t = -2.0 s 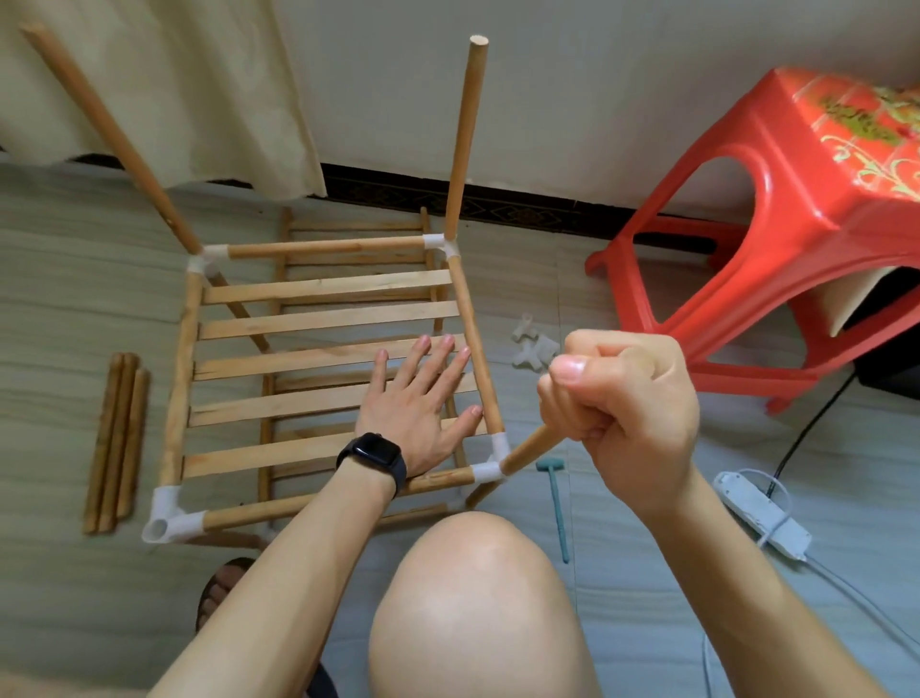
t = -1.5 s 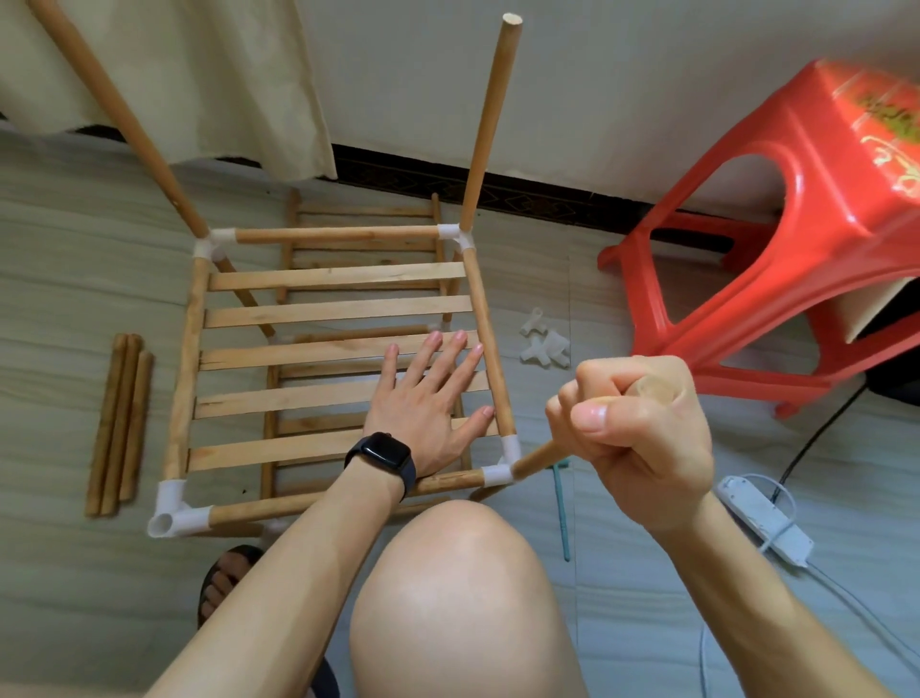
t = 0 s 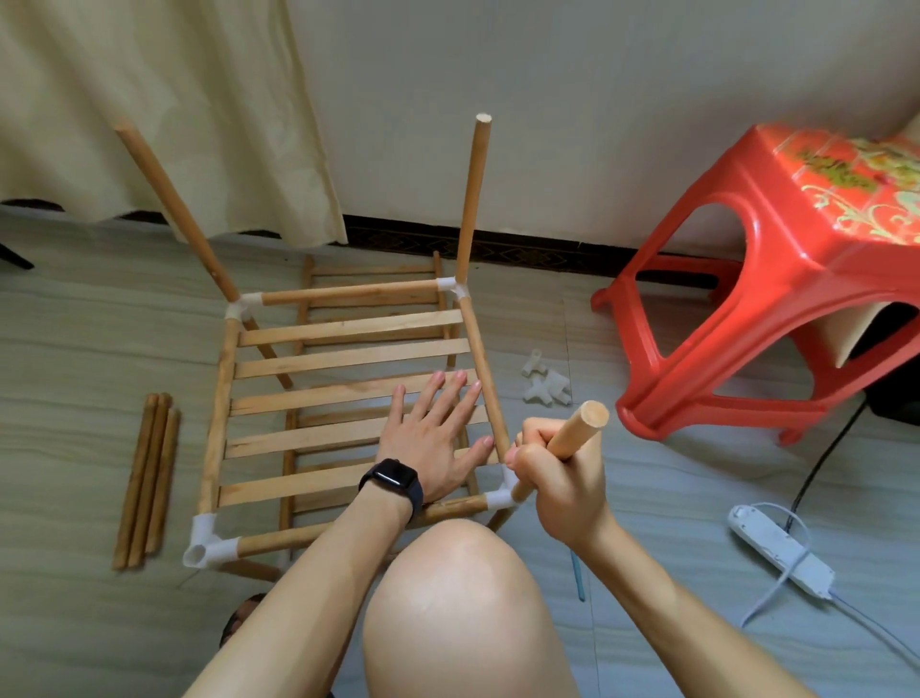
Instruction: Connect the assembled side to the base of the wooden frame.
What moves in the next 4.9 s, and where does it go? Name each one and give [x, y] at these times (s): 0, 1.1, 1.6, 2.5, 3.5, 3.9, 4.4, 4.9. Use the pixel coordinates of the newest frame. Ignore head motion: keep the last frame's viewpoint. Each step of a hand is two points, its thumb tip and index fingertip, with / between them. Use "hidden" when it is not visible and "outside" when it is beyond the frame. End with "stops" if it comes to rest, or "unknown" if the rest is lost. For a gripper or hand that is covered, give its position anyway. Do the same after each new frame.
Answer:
wooden dowel rod: [553, 450] hidden hidden hidden hidden hidden hidden [578, 459]
wooden dowel rod: [162, 481] [162, 481] [162, 481] [149, 470] [66, 515] outside outside [49, 497]
left hand: [489, 432]/[476, 378] [128, 435]/[117, 411] [166, 511]/[155, 492] [166, 529]/[160, 508] [214, 538]/[207, 532] [204, 527]/[196, 529] [208, 528]/[196, 527] [164, 525]/[171, 484]
right hand: [509, 454]/[548, 479] [260, 381]/[260, 339] [236, 386]/[238, 339] [244, 400]/[256, 345] outside/[15, 435] outside outside outside/[35, 472]

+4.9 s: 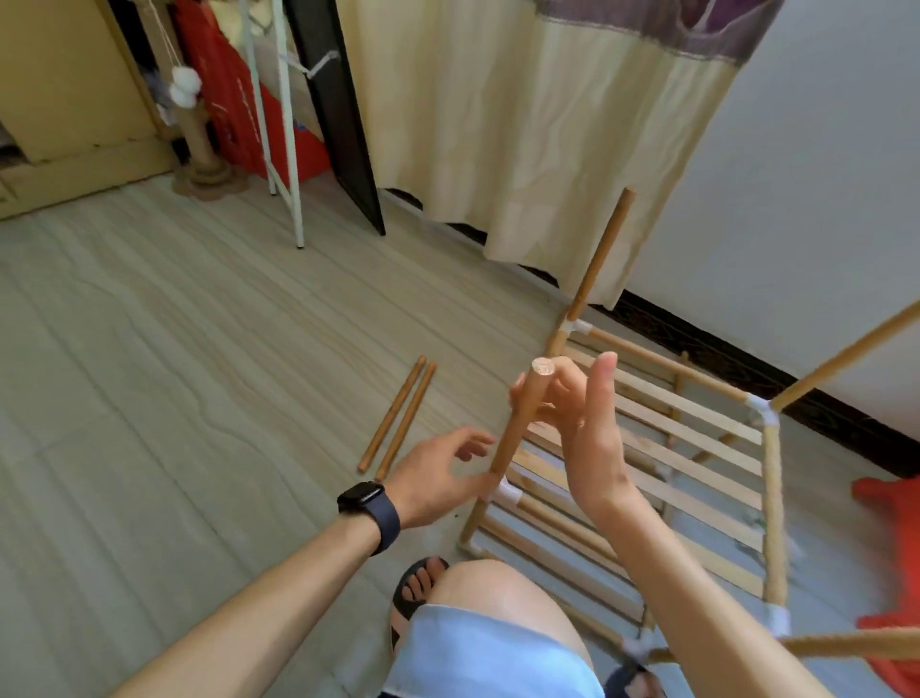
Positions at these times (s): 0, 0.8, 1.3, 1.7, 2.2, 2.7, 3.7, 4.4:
wooden dowel rod: [519, 420] [508, 441] [503, 429] [512, 436] [506, 431] [500, 424] [481, 427] [481, 427]
left hand: [504, 473]/[498, 443] [570, 358]/[539, 410] [576, 394]/[544, 447] [584, 411]/[544, 445] [565, 416]/[539, 472] [565, 412]/[538, 461] [804, 422]/[793, 391] [762, 447]/[769, 414]
right hand: [590, 353]/[518, 400] [557, 454]/[586, 417] [553, 455]/[585, 415] [548, 461]/[584, 416] [545, 460]/[578, 411] [537, 460]/[570, 405] outside [766, 566]/[759, 532]

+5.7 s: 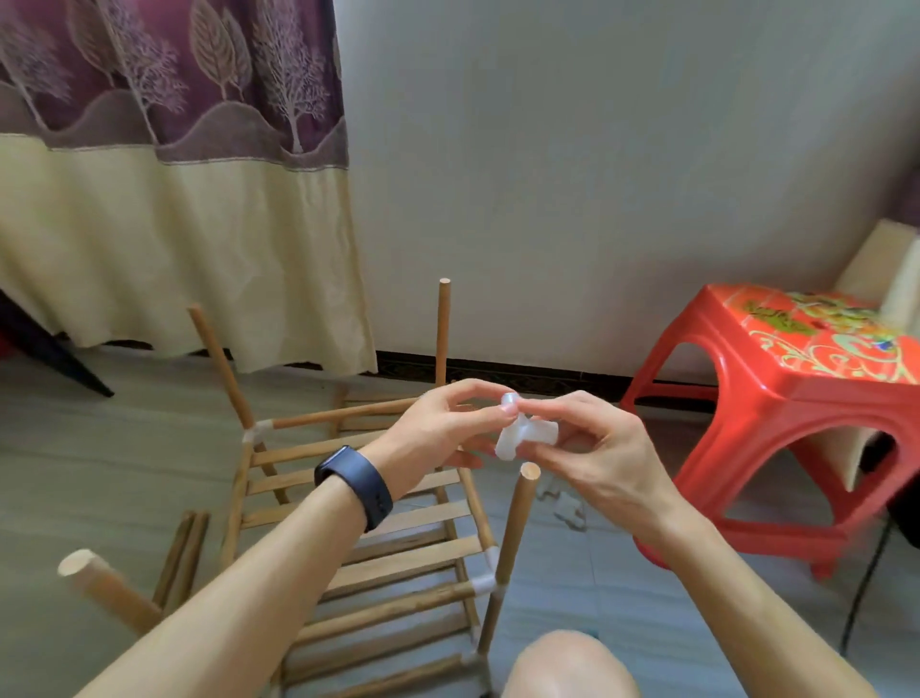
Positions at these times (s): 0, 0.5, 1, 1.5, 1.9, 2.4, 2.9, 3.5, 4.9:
slatted wooden rack frame: [367, 518] [367, 518] [367, 518] [367, 518] [367, 518] [359, 524] [385, 500] [365, 509] [357, 509]
wooden dowel rod: [516, 525] [516, 525] [516, 525] [516, 525] [516, 525] [442, 604] [260, 621] [209, 630] hidden
wooden dowel rod: [122, 599] [122, 599] [122, 599] [122, 599] [122, 599] [128, 516] [211, 385] [238, 357] [245, 368]
white plastic corner connector: [525, 432] [539, 426] [526, 448] [520, 464] [509, 464] [427, 514] [216, 532] [139, 488] hidden
left hand: [525, 405]/[522, 397] [529, 411]/[519, 427] [516, 458]/[489, 448] [515, 486]/[510, 459] [477, 467]/[488, 473] [355, 580]/[322, 536] [255, 515]/[232, 468] [378, 421]/[364, 406] [492, 456]/[486, 414]
right hand: [522, 450]/[518, 401] [552, 413]/[539, 397] [546, 441]/[527, 418] [540, 455]/[518, 436] [539, 459]/[502, 473] [454, 539]/[449, 514] [391, 609]/[394, 547] [404, 567]/[412, 514] [578, 534]/[570, 506]

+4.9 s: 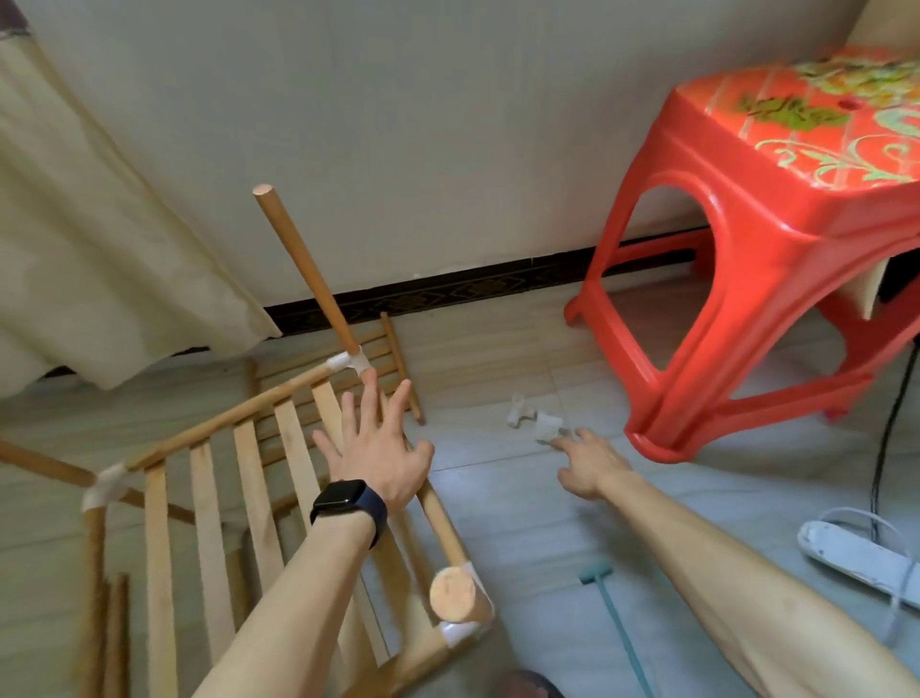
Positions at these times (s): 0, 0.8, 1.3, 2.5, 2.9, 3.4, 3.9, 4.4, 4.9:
slatted wooden rack frame: [273, 540] [273, 540] [273, 540] [273, 540] [273, 540] [273, 540] [273, 540] [260, 604] [274, 554]
wooden dowel rod: [40, 465] [40, 465] [40, 465] [40, 465] [40, 465] [40, 465] [40, 465] outside [131, 338]
white plastic corner connector: [549, 427] [542, 493] [530, 524] [314, 605] [360, 610] [350, 652] [370, 652] outside hidden
left hand: [427, 431]/[406, 375] [410, 449]/[396, 392] [410, 450]/[395, 396] outside/[320, 614] [421, 671]/[376, 623] outside/[321, 577] outside/[337, 639] outside unknown
right hand: [563, 471]/[548, 437] [545, 513]/[551, 494] [535, 518]/[537, 505] [290, 633]/[350, 508] [370, 586]/[351, 509] [381, 556]/[325, 477] [440, 683]/[382, 619] outside outside/[374, 680]

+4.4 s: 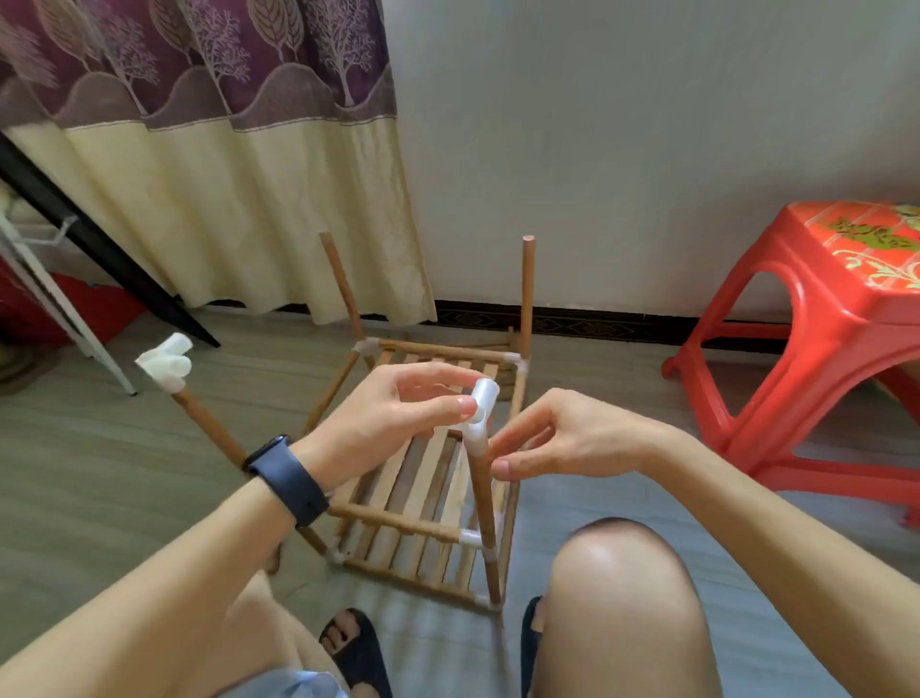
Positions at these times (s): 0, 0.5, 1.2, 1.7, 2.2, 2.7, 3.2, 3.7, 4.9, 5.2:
slatted wooden rack frame: [410, 453] [418, 434] [403, 402] [410, 404] [398, 412] stops
wooden dowel rod: [210, 427] [216, 349] [282, 290] [295, 291] [293, 287] [300, 292] stops
wooden dowel rod: [344, 286] [409, 274] [455, 260] [462, 260] [465, 259] [473, 260] stops
white plastic corner connector: [165, 363] [181, 290] [257, 228] [271, 227] stops
white plastic corner connector: [479, 410] [292, 460] [245, 364] [239, 360] [187, 376] hidden hidden hidden [186, 364] [186, 364]
white plastic corner connector: [627, 444] [627, 444] [627, 444] [627, 444] [627, 444] [627, 444] [610, 451] [576, 420] [510, 318] [507, 333]
left hand: [480, 401]/[488, 381] [254, 447]/[271, 406] [201, 342]/[220, 369] [199, 336]/[215, 354] [447, 408]/[445, 376] [504, 374]/[492, 347] [499, 373]/[491, 345] [498, 359]/[490, 342] [490, 309]/[500, 307] [476, 307]/[490, 329]
right hand: [495, 463]/[476, 450] [438, 492]/[482, 494] [387, 464]/[442, 479] [393, 464]/[421, 475] [543, 507]/[533, 491] [613, 484]/[615, 459] [608, 463]/[608, 446] [572, 424]/[575, 412] [516, 304]/[511, 289] [519, 321]/[506, 317]

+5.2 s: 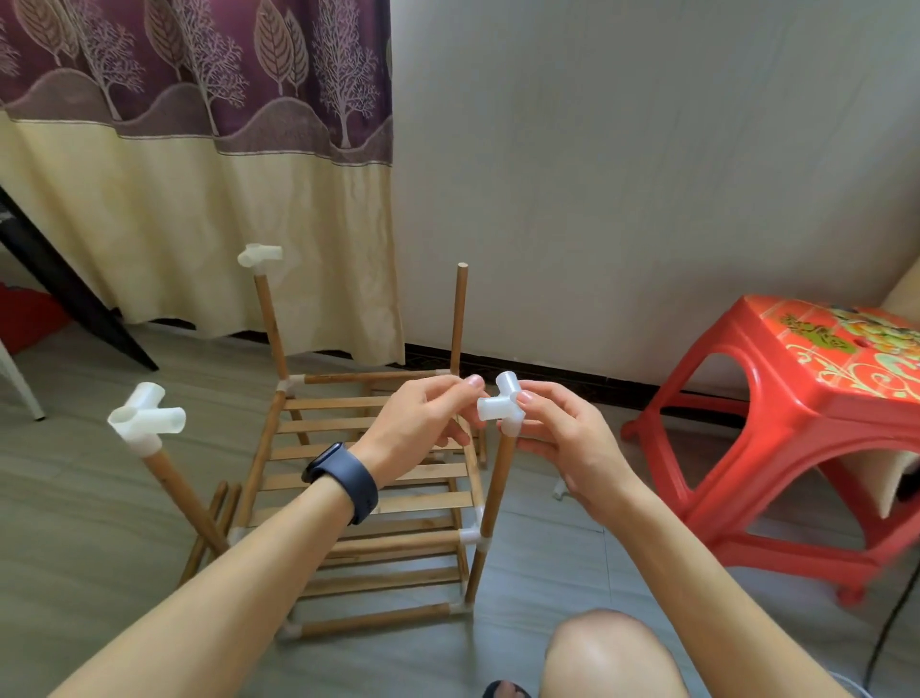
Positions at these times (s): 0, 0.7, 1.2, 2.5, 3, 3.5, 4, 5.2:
slatted wooden rack frame: [367, 468] [367, 468] [367, 468] [360, 479] [326, 480] [348, 487] [372, 465] [360, 463]
wooden dowel rod: [270, 325] [270, 325] [270, 325] [301, 321] [302, 317] [401, 319] [470, 329] [457, 318]
wooden dowel rod: [459, 319] [459, 319] [459, 319] [480, 337] [467, 367] [512, 440] [506, 470] [475, 478]
white plastic corner connector: [259, 258] [259, 258] [259, 258] [290, 256] [291, 252] [401, 259] [478, 266] [454, 257]
white plastic corner connector: [144, 419] [144, 419] [144, 419] [112, 398] [36, 361] [156, 295] [261, 258] [254, 261]
white plastic corner connector: [503, 403] [487, 406] [494, 407] [449, 453] [288, 510] [179, 500] [165, 430] hidden
left hand: [477, 377]/[488, 399] [452, 507]/[421, 463] [452, 508]/[421, 464] [408, 550]/[410, 487] unknown
right hand: [520, 395]/[504, 388] [485, 396]/[490, 447] [489, 409]/[493, 456] [466, 469]/[443, 479] [411, 533]/[413, 476] [366, 580]/[408, 540] [385, 545]/[394, 533] [558, 578]/[545, 547]

